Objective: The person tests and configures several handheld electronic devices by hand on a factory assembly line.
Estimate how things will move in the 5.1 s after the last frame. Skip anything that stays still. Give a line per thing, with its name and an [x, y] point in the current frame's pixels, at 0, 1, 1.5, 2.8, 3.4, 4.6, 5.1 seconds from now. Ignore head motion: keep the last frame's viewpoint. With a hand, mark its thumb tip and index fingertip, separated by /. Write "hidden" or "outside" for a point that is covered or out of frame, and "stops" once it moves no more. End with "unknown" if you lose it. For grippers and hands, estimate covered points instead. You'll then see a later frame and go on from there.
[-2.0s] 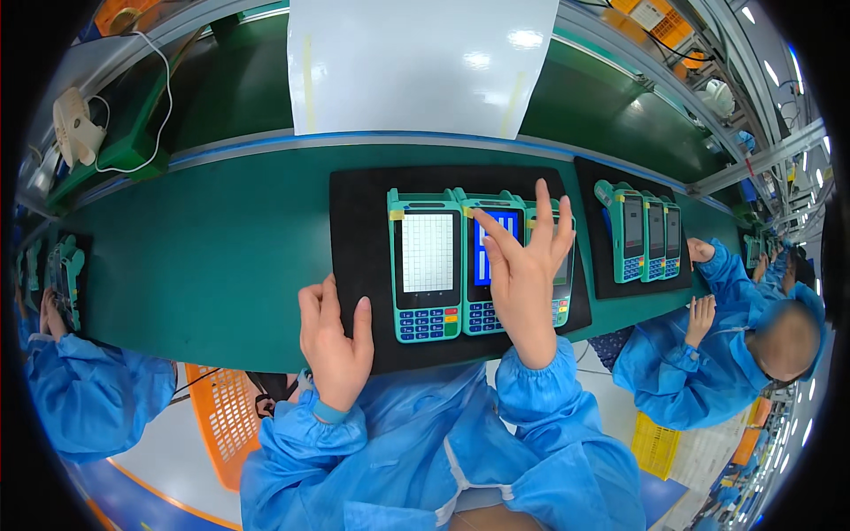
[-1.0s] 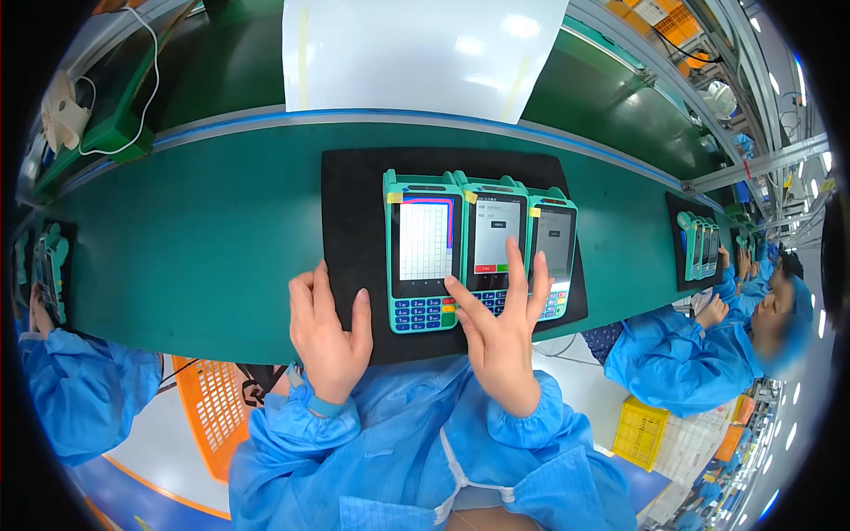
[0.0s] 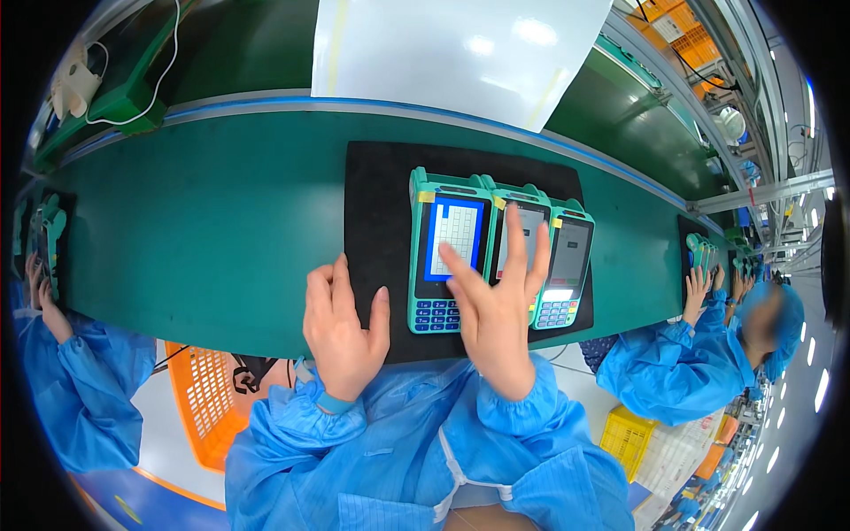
teal payment terminal: [448, 252] [448, 252] [448, 252] [448, 248] [443, 273] hidden hidden
left hand: [377, 291]/[343, 254] [373, 292]/[343, 255] [372, 291]/[342, 257] [448, 322]/[400, 253] [461, 347]/[384, 275] [491, 352]/[457, 261] [425, 326]/[397, 261]
right hand: [453, 282]/[440, 254] [473, 244]/[465, 221] [465, 308]/[453, 282] [463, 287]/[463, 257] [488, 349]/[511, 284] unknown

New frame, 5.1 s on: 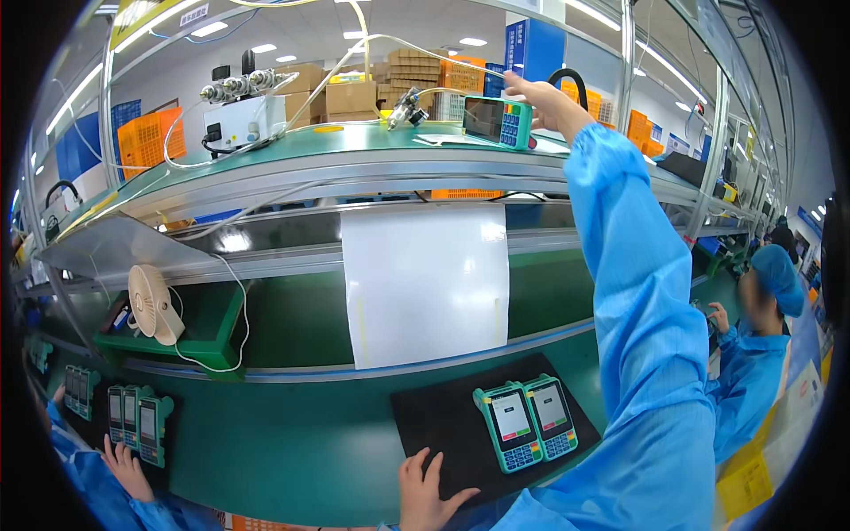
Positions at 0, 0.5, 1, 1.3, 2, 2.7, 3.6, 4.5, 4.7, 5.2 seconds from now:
teal payment terminal: [510, 425] [510, 425] [519, 420] [579, 386] [628, 355] stops
teal payment terminal: [551, 416] [551, 416] [555, 410] [606, 379] [647, 349] stops
black foam mat: [491, 431] [491, 431] [493, 430] [553, 393] [603, 367] stops
black foam mat: [126, 431] [126, 431] [126, 431] [202, 448] [350, 468] [451, 457] stops
teal payment terminal: hidden [169, 424] [169, 424] [166, 425] [313, 462] [423, 455] stops
teal payment terminal: hidden [193, 426] [193, 426] [188, 426] [358, 449] [469, 448] stops
teal payment terminal: hidden [222, 435] [222, 435] [218, 437] [408, 439] [519, 424] [512, 437] stops
left hand: [474, 490]/[441, 454] [338, 495]/[324, 486] [233, 475]/[206, 467] [244, 499]/[209, 480] [437, 508]/[433, 494] [448, 434]/[454, 413] [421, 463]/[409, 424] [473, 499]/[472, 478] [472, 498]/[475, 476] [466, 508]/[421, 478]
right hand: [498, 73]/[508, 89] [528, 435]/[510, 418] [423, 481]/[411, 457] [514, 441]/[497, 419] [562, 409]/[551, 394] [547, 427]/[536, 411] [530, 444]/[525, 416] [527, 448]/[525, 414] [528, 446]/[526, 414] [535, 447]/[530, 415]

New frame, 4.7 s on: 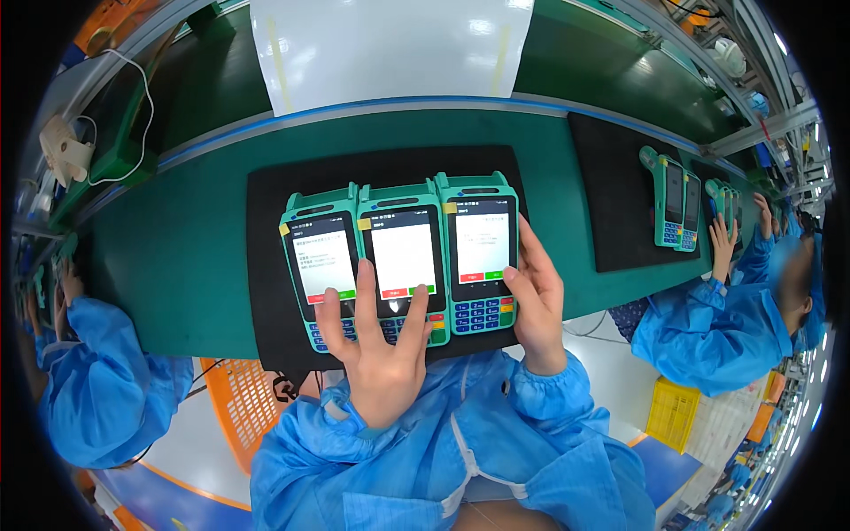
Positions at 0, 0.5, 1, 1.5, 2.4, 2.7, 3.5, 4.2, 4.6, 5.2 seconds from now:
left hand: [411, 329]/[418, 300] [399, 343]/[335, 297] [420, 347]/[311, 296] [411, 325]/[411, 302] [359, 321]/[348, 302] [356, 305]/[355, 280] [372, 256]/[376, 229] [393, 324]/[401, 302] [433, 303]/[437, 278] [415, 318]/[420, 296]
right hand: [505, 271]/[514, 215] [514, 275]/[520, 219] [510, 304]/[507, 267] [516, 297]/[503, 273] [528, 296]/[511, 271] [513, 273]/[495, 248] [519, 246]/[502, 223] [506, 299]/[489, 280] [482, 278]/[459, 255] [497, 294]/[476, 273]

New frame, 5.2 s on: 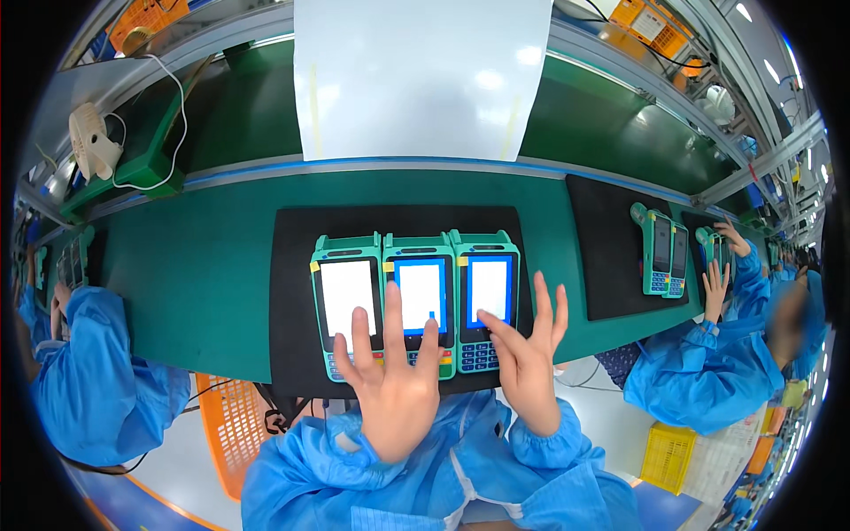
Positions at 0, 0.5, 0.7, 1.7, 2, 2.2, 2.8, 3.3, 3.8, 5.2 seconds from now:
black foam mat: [402, 300] [402, 300] [402, 300] [402, 300] [402, 300] [402, 300] [402, 300] [405, 299] [460, 276] [461, 278]
teal payment terminal: [349, 305] [349, 305] [349, 305] [349, 305] [349, 305] [349, 305] [349, 305] [360, 304] [438, 280] [439, 280]
teal payment terminal: [420, 303] [420, 303] [420, 303] [420, 303] [420, 303] [420, 303] [420, 303] [431, 304] [505, 276] [506, 276]
teal payment terminal: [487, 300] [487, 300] [487, 300] [487, 300] [487, 300] [487, 300] [487, 300] [496, 295] [558, 272] [557, 271]
left hand: [422, 357]/[428, 337] [425, 351]/[429, 329] [414, 337]/[419, 314] [399, 302]/[405, 279] [401, 369]/[408, 347] [408, 339]/[412, 317] [330, 349]/[318, 320] [355, 389]/[295, 318] [423, 378]/[377, 299] [422, 382]/[385, 316]
right hand: [497, 339]/[479, 319] [499, 338]/[480, 319] [507, 317]/[488, 299] [512, 289]/[496, 270] [519, 349]/[500, 336] [521, 323]/[505, 303] [538, 316]/[525, 297] [510, 323]/[492, 304] [438, 269]/[423, 243] [442, 269]/[422, 245]

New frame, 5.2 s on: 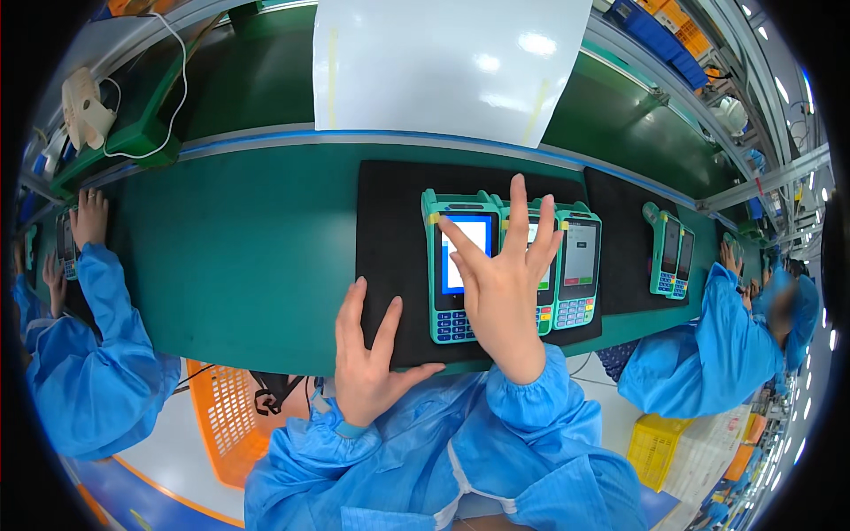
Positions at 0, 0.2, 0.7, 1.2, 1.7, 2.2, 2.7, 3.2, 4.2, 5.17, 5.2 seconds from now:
black foam mat: [478, 265] [478, 265] [478, 265] [478, 265] [478, 265] [478, 265] [478, 265] [483, 251] [625, 214] [639, 237] [639, 237]
teal payment terminal: [461, 267] [461, 267] [461, 267] [461, 267] [461, 267] [461, 267] [461, 267] [470, 262] [647, 234] [649, 241] [649, 241]
teal payment terminal: [531, 267] [531, 267] [531, 267] [531, 267] [531, 267] [531, 267] [531, 267] [534, 268] hidden [673, 246] [673, 246]
black foam mat: hidden hidden hidden hidden hidden [154, 256] [154, 256] [222, 254] [355, 258] [424, 264] [424, 263]
teal payment terminal: hidden hidden hidden hidden hidden [104, 236] [104, 236] [144, 229] [291, 235] [385, 228] [386, 228]
teal payment terminal: hidden hidden hidden hidden hidden [124, 231] [124, 231] [187, 219] [370, 225] [466, 225] [465, 224]
teal payment terminal: hidden hidden hidden hidden hidden [153, 223] [153, 223] [245, 201] [432, 220] [520, 225] [519, 225]
left hand: [431, 370]/[399, 301] [433, 370]/[401, 301] [432, 368]/[401, 300] [432, 369]/[401, 301] [433, 367]/[400, 301] [434, 368]/[401, 302] [425, 371]/[387, 308] [111, 246]/[106, 244] [265, 263]/[240, 247] [350, 269]/[315, 245] [351, 265]/[315, 246]
right hand: [462, 254]/[443, 228] [473, 262]/[456, 235] [475, 259]/[464, 235] [481, 306]/[465, 285] [488, 268]/[475, 245] [498, 288]/[487, 262] [400, 314]/[381, 286] [366, 310]/[356, 279] [601, 260]/[591, 228] [570, 255]/[567, 232] [569, 260]/[567, 236]

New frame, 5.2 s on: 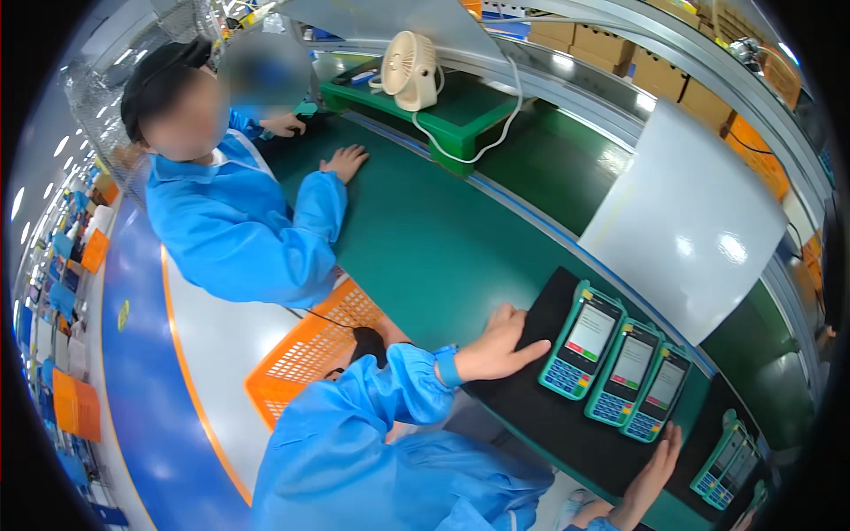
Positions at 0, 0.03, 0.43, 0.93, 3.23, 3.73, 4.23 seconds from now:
teal payment terminal: [582, 341] [583, 341] [576, 342] [563, 350] [563, 360] stops
teal payment terminal: [624, 374] [624, 374] [610, 369] [594, 380] [599, 396] stops
teal payment terminal: [659, 393] [659, 393] [653, 394] [638, 410] [632, 424] stops
left hand: [543, 350]/[525, 318] [545, 349]/[524, 318] [589, 279]/[591, 265] [635, 297]/[622, 331] unknown
right hand: [667, 440]/[675, 423] [664, 443]/[673, 427] [668, 412]/[669, 394] [640, 433]/[647, 413] [640, 472]/[646, 457] [642, 474]/[647, 459] [647, 476]/[651, 461]

